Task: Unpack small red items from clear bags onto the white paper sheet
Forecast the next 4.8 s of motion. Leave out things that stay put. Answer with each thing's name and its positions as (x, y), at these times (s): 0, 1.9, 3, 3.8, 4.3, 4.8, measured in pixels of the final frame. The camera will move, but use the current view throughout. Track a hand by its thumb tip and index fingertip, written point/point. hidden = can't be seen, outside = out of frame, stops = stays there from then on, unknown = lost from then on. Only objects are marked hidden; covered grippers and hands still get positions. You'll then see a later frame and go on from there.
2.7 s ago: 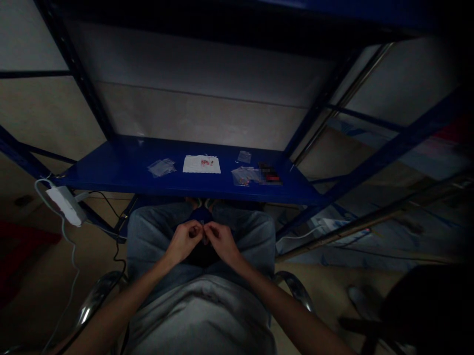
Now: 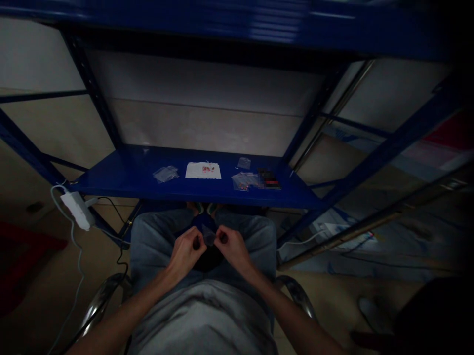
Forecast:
small clear plastic bag: (209, 237) (206, 225) hidden hidden hidden hidden
bunch of small red items: hidden (207, 236) (213, 254) hidden hidden hidden
left hand: (202, 241)/(203, 245) (199, 222)/(201, 224) (186, 182)/(183, 167) (194, 170)/(198, 166) (193, 162)/(193, 165) (162, 174)/(169, 168)
right hand: (215, 239)/(214, 238) (212, 219)/(211, 229) (212, 244)/(212, 237) (202, 231)/(201, 229) (207, 245)/(204, 250) (215, 244)/(213, 240)

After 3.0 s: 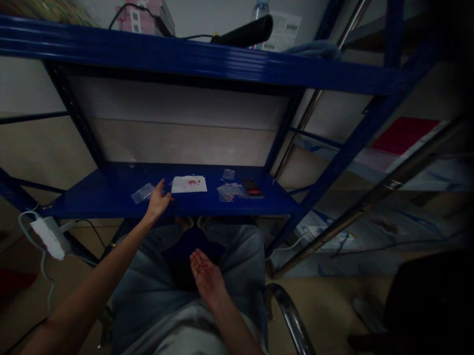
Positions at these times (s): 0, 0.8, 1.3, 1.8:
left hand: (172, 196)/(169, 182) (180, 184)/(185, 180) (179, 176)/(179, 179) (147, 190)/(155, 183)
right hand: (201, 258)/(200, 251) (189, 246)/(188, 244) (195, 259)/(192, 266) (203, 258)/(201, 254)

